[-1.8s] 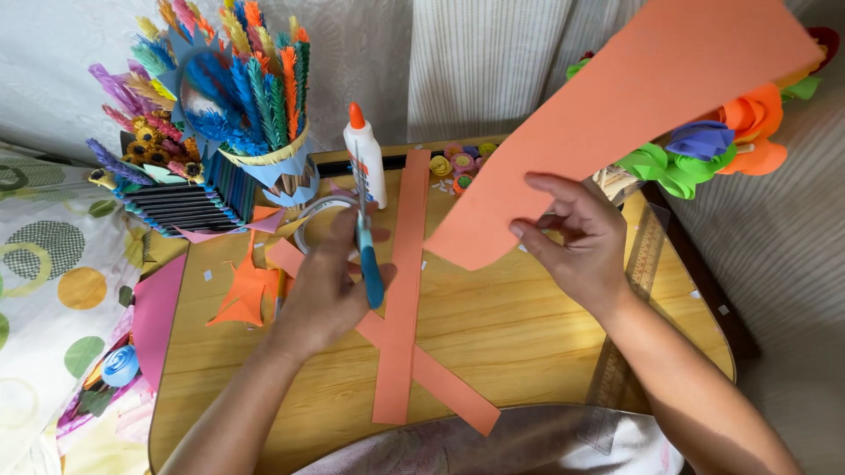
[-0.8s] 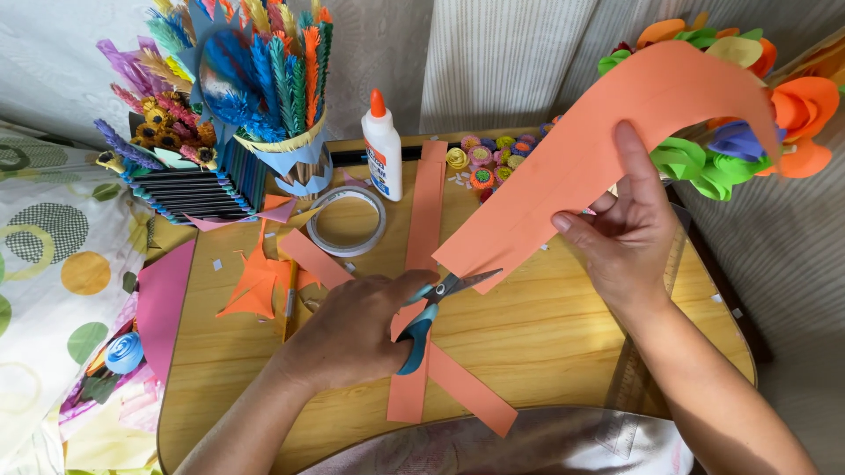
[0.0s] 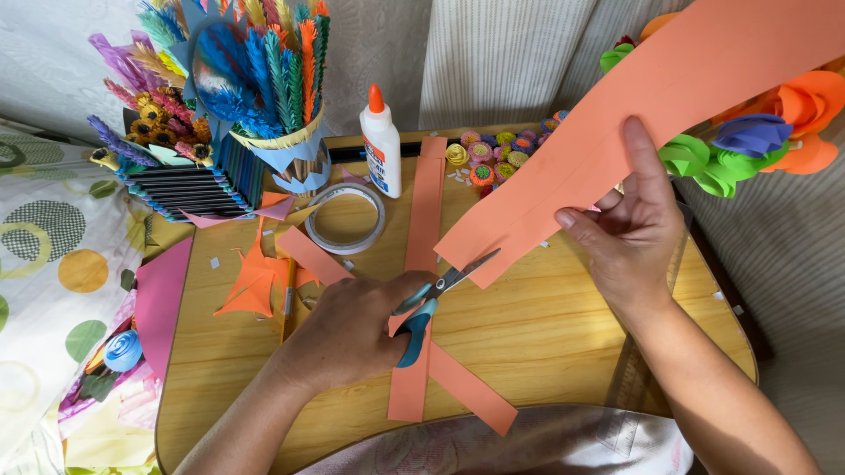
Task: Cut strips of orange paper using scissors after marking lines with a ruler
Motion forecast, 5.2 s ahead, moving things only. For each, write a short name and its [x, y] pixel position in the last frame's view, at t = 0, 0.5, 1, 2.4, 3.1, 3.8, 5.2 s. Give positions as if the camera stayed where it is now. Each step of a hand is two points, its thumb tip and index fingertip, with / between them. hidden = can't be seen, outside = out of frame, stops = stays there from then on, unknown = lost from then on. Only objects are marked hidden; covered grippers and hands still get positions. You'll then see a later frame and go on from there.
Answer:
teal-handled scissors: [430, 294] [430, 295] [438, 296] [443, 315] [442, 316] [454, 332] [459, 340]
wide orange paper sheet: [627, 106] [632, 105] [618, 120] [601, 121] [603, 123] [578, 144] [561, 152]
left hand: [406, 329]/[431, 296] [400, 325]/[429, 302] [419, 327]/[431, 301] [417, 338]/[451, 284] [418, 340]/[430, 320] [430, 334]/[450, 320] [446, 348]/[443, 342]
right hand: [561, 215]/[637, 127] [565, 215]/[643, 127] [555, 230]/[624, 141] [537, 248]/[592, 157] [539, 250]/[598, 160] [520, 268]/[571, 179] [512, 275]/[551, 190]

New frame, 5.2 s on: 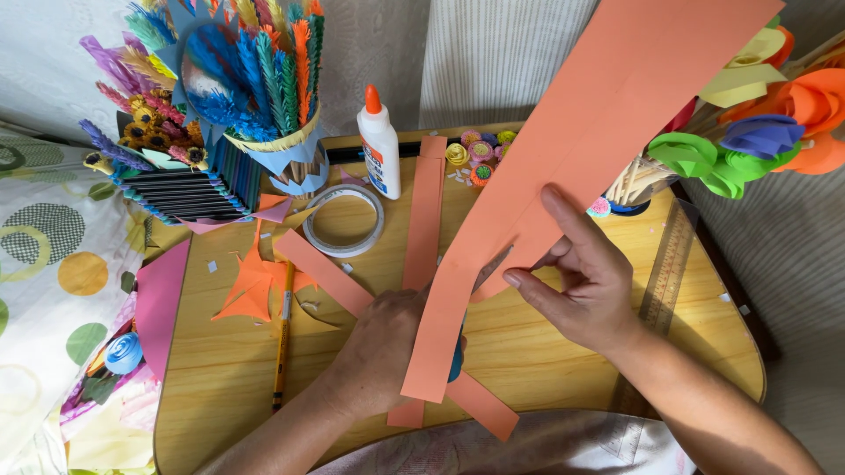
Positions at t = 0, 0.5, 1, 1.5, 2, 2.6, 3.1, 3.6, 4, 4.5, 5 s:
teal-handled scissors: [458, 343] [455, 340] [457, 336] [456, 338] [454, 341] [456, 350] [455, 343] [456, 320] [455, 345] [455, 339] [414, 335]
wide orange paper sheet: [561, 152] [565, 152] [536, 190] [534, 192] [535, 192] [504, 218] [506, 215] [496, 225] [482, 240] [477, 243] [445, 279]
left hand: [445, 351]/[441, 345] [431, 344]/[442, 349] [431, 352]/[437, 368] [434, 352]/[440, 357] [442, 336]/[424, 339] [438, 354]/[439, 340] [436, 346]/[437, 342] [432, 332]/[437, 337] [432, 352]/[445, 362] [430, 344]/[440, 340] [370, 341]/[370, 341]
right hand: [511, 277]/[550, 191] [513, 275]/[553, 193] [522, 271]/[569, 177] [516, 277]/[561, 185] [521, 272]/[566, 189] [515, 279]/[557, 184] [515, 275]/[561, 187] [533, 258]/[563, 200] [513, 275]/[544, 189] [515, 273]/[549, 189] [547, 244]/[547, 205]

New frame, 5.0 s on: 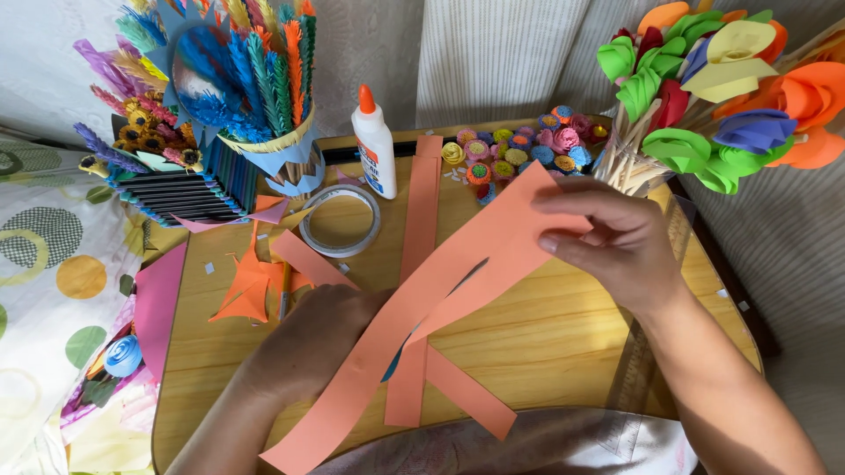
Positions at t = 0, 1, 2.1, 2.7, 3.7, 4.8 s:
teal-handled scissors: [412, 336] [411, 348] [421, 342] [417, 339] [424, 338] [335, 264]
wide orange paper sheet: [442, 280] [434, 293] [425, 303] [428, 300] [424, 314] [436, 287]
left hand: [368, 343]/[368, 343] [388, 347]/[434, 306] [398, 344]/[412, 337] [384, 337]/[415, 322] [393, 341]/[451, 293] [322, 291]/[317, 281]
right hand: [544, 244]/[543, 205] [512, 273]/[503, 235] [492, 290]/[480, 256] [507, 278]/[494, 248] [488, 295]/[473, 270] [539, 247]/[533, 222]

